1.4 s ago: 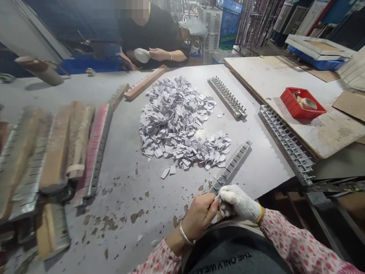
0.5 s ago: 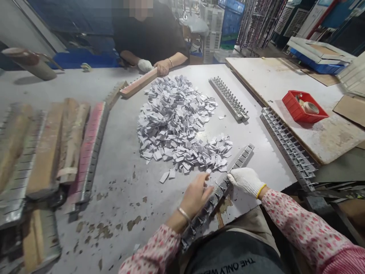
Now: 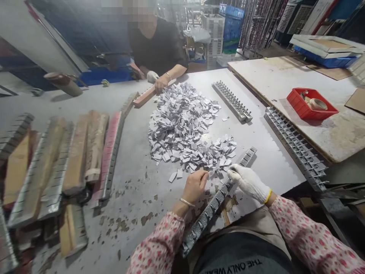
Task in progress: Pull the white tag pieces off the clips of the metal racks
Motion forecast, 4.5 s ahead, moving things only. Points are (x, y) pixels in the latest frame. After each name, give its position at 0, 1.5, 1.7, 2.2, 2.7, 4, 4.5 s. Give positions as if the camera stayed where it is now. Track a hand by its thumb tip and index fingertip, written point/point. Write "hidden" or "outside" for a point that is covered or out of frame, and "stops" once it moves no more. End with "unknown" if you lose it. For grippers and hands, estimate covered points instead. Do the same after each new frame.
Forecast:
grey metal rack with clips: (220, 197) (230, 187) (229, 185) (223, 195) (225, 186) (230, 184) (220, 196)
small white tag piece: (208, 174) (239, 170) (237, 170) hidden hidden hidden hidden
small white tag piece: hidden hidden hidden (209, 190) (212, 197) (239, 166) hidden
left hand: (208, 173)/(209, 178) (229, 203)/(229, 187) (224, 209)/(228, 188) (212, 202)/(212, 186) (209, 198)/(207, 204) (227, 210)/(229, 188) (209, 163)/(210, 164)
right hand: (229, 171)/(231, 176) (237, 172)/(242, 182) (237, 169)/(243, 175) (234, 173)/(239, 178) (223, 189)/(226, 194) (239, 166)/(244, 170) (239, 167)/(246, 171)

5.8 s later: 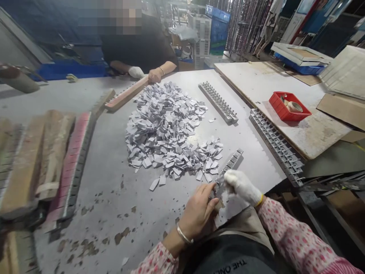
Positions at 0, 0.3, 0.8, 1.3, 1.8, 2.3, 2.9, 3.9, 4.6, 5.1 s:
grey metal rack with clips: (218, 187) (217, 186) (207, 201) (206, 205) (206, 205) (218, 184) (208, 199) (214, 188) (219, 181) (219, 181)
small white tag piece: (224, 177) (230, 164) hidden hidden hidden hidden hidden hidden hidden hidden
small white tag piece: hidden hidden (198, 175) (206, 192) (212, 199) (232, 158) hidden hidden hidden hidden
small white tag piece: hidden hidden hidden hidden hidden hidden (192, 162) (210, 195) (239, 151) (236, 153)
left hand: (215, 198)/(216, 194) (213, 207)/(217, 184) (201, 182)/(199, 179) (205, 194)/(201, 203) (211, 201)/(208, 214) (215, 206)/(218, 184) (197, 169)/(195, 167) (209, 201)/(198, 214) (216, 204)/(219, 183) (213, 204)/(219, 184)
right hand: (223, 177)/(226, 188) (230, 163)/(234, 167) (228, 165)/(232, 169) (208, 187)/(214, 198) (215, 193)/(217, 209) (234, 158)/(238, 163) (231, 160)/(235, 164) (214, 195)/(217, 205) (240, 152)/(243, 159) (236, 153)/(239, 158)

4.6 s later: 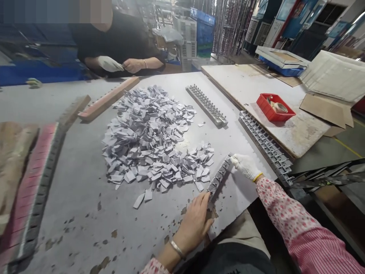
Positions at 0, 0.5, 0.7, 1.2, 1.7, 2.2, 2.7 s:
grey metal rack with clips: (212, 191) (212, 190) (211, 190) (200, 213) (197, 223) (197, 223) (213, 188)
small white tag piece: hidden hidden hidden (189, 175) (198, 200) (206, 214) (234, 153)
left hand: (209, 217)/(212, 193) (206, 217)/(211, 194) (204, 219)/(211, 195) (186, 183)/(191, 179) (196, 202)/(196, 206) (206, 219)/(201, 235) (209, 212)/(212, 189)
right hand: (232, 157)/(235, 164) (228, 158)/(232, 163) (226, 160)/(229, 164) (229, 161)/(231, 164) (200, 204)/(204, 212) (211, 214)/(216, 223) (232, 153)/(233, 160)

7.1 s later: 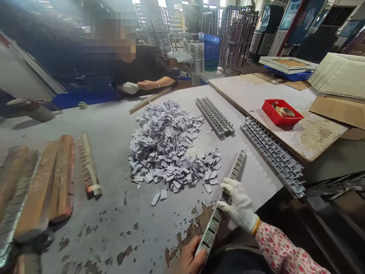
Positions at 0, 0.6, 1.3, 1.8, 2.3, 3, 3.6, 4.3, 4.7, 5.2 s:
pink-sided slotted rack: (221, 205) (230, 176) (227, 180) (226, 179) (226, 179) (226, 179) (227, 179) (227, 183) stops
small white tag piece: hidden (168, 193) (200, 211) (205, 215) (212, 218) (217, 234) (222, 214) hidden hidden hidden
small white tag piece: (156, 199) (156, 199) (156, 199) (156, 199) (156, 199) (156, 199) (156, 199) (151, 207) (184, 234) (200, 243)
left hand: (207, 246)/(206, 253) (170, 196)/(167, 196) (199, 212)/(198, 218) (208, 218)/(206, 213) (213, 220)/(211, 228) (217, 236)/(210, 257) (219, 225)/(215, 216) (169, 197)/(167, 198) (207, 216)/(207, 221) (215, 236)/(218, 256)
right hand: (221, 200)/(223, 186) (219, 182)/(221, 175) (211, 201)/(214, 198) (210, 209)/(219, 220) (215, 211)/(222, 224) (219, 228)/(227, 242) (221, 212)/(230, 214) (212, 220)/(222, 222) (211, 210)/(218, 219) (218, 231)/(229, 248)

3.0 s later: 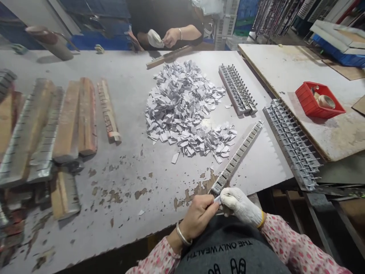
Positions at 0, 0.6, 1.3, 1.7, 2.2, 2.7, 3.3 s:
small white tag piece: (218, 199) (223, 186) hidden hidden hidden hidden hidden
small white tag piece: (175, 158) (175, 158) (167, 161) (203, 195) (214, 206) (214, 182) hidden
left hand: (218, 201)/(208, 214) (219, 193)/(216, 185) (177, 159)/(175, 160) (213, 184)/(211, 187) (217, 200)/(215, 215) (215, 196)/(214, 185) (193, 152)/(191, 150)
right hand: (221, 196)/(225, 208) (223, 184)/(230, 188) (214, 188)/(221, 191) (217, 180)/(221, 189) (220, 198)/(227, 213) (222, 186)/(227, 188) (221, 182)/(229, 187)

